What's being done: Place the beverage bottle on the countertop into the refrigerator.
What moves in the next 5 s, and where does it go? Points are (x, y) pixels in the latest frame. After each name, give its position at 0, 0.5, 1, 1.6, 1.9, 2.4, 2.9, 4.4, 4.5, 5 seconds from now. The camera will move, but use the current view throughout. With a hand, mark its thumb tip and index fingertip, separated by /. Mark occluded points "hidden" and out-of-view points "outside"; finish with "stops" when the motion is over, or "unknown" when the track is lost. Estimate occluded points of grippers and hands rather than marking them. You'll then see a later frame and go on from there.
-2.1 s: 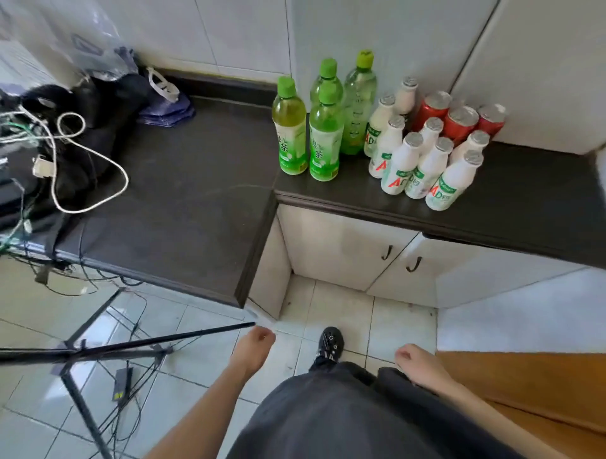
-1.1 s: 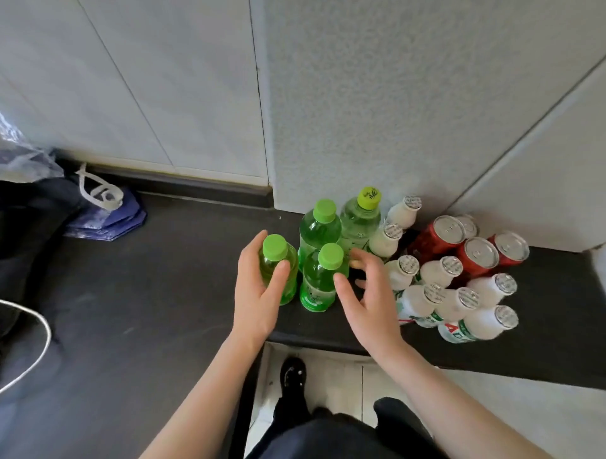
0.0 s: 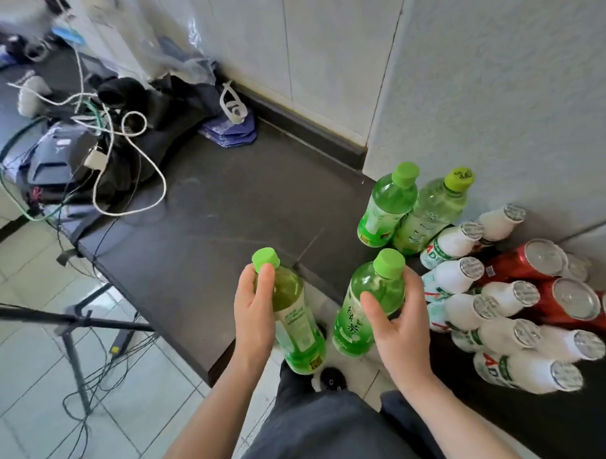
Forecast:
green tea bottle with amber tea: (290, 314) outside outside hidden hidden hidden hidden hidden hidden hidden
green tea bottle with green cap: (369, 305) (297, 388) outside outside hidden hidden hidden hidden hidden hidden
left hand: (269, 264)/(281, 279) (167, 428)/(182, 442) outside unknown
right hand: (362, 294)/(384, 263) (287, 365)/(292, 354) outside unknown

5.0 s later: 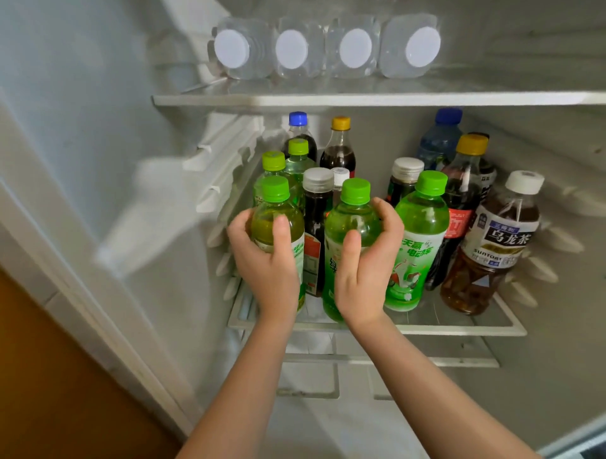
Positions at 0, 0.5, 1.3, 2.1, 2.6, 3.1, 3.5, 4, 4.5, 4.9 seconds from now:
green tea bottle with amber tea: (281, 246) (276, 229) stops
left hand: (277, 217)/(258, 211) (299, 338)/(274, 315) outside unknown
right hand: (355, 226)/(375, 203) (385, 349)/(381, 329) unknown

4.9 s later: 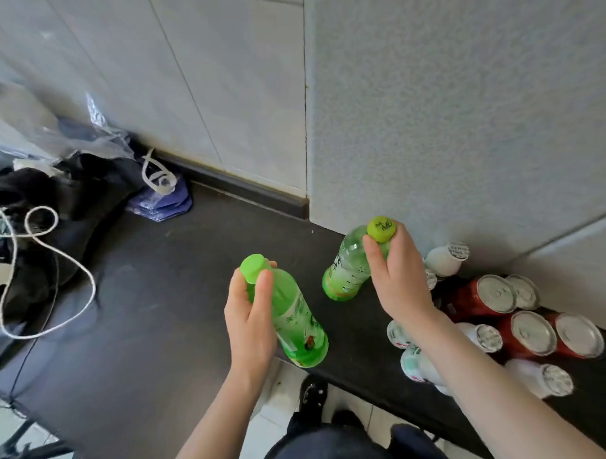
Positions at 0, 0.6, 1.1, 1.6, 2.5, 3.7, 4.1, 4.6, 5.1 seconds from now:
green tea bottle with picture label: (288, 312) outside outside hidden hidden hidden hidden hidden hidden
pale green bottle with lime cap: (356, 260) (306, 436) outside hidden hidden hidden hidden hidden hidden
left hand: (265, 270)/(273, 262) outside unknown
right hand: (364, 236)/(369, 231) (287, 444)/(286, 432) outside unknown

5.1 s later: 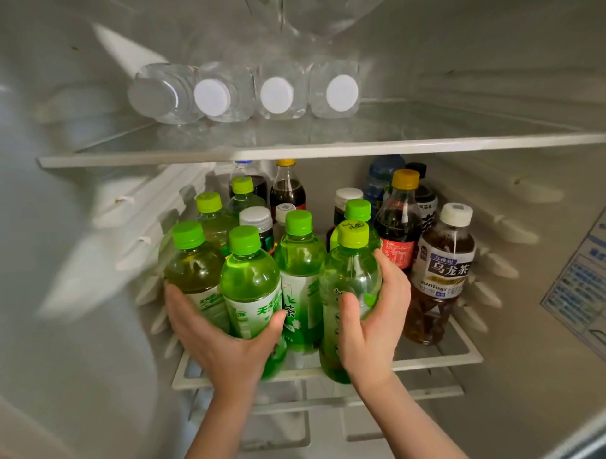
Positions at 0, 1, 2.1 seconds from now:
green tea bottle with amber tea: (197, 284) (197, 299) (197, 299)
pale green bottle with lime cap: (348, 301) (344, 302) (364, 307)
left hand: (281, 303)/(175, 280) (317, 279)/(288, 234) (402, 270)/(376, 210)
right hand: (353, 283)/(377, 250) (330, 342)/(355, 291) (425, 302)/(432, 278)

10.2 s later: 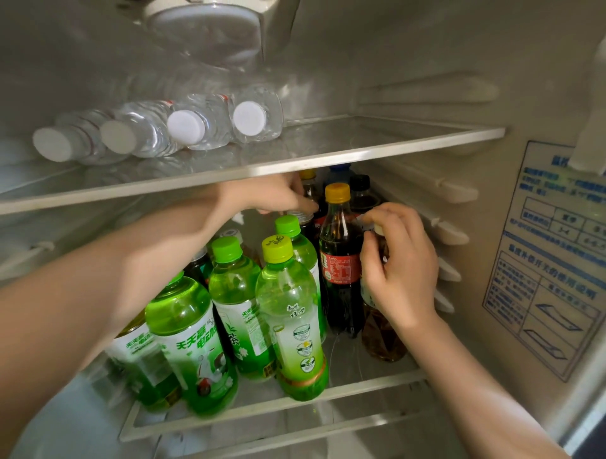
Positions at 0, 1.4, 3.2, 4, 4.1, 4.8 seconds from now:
oolong tea bottle with white cap: (381, 298) (384, 299) (398, 299) (384, 297) (383, 294) (378, 270)
cola bottle with yellow cap: (341, 260) (341, 260) (322, 246) (321, 251) stops
dark glass bottle with silver cap: (303, 227) (275, 219) stops
left hand: (315, 207)/(297, 208) (322, 173)/(321, 185) (331, 200)/(306, 180) (334, 229)/(323, 205) (332, 248)/(319, 219) (300, 245)/(303, 242)
right hand: (370, 234)/(361, 218) (379, 236)/(368, 220) (401, 241)/(396, 222) (358, 317)/(400, 257) (362, 326)/(401, 274) (367, 311)/(397, 277)

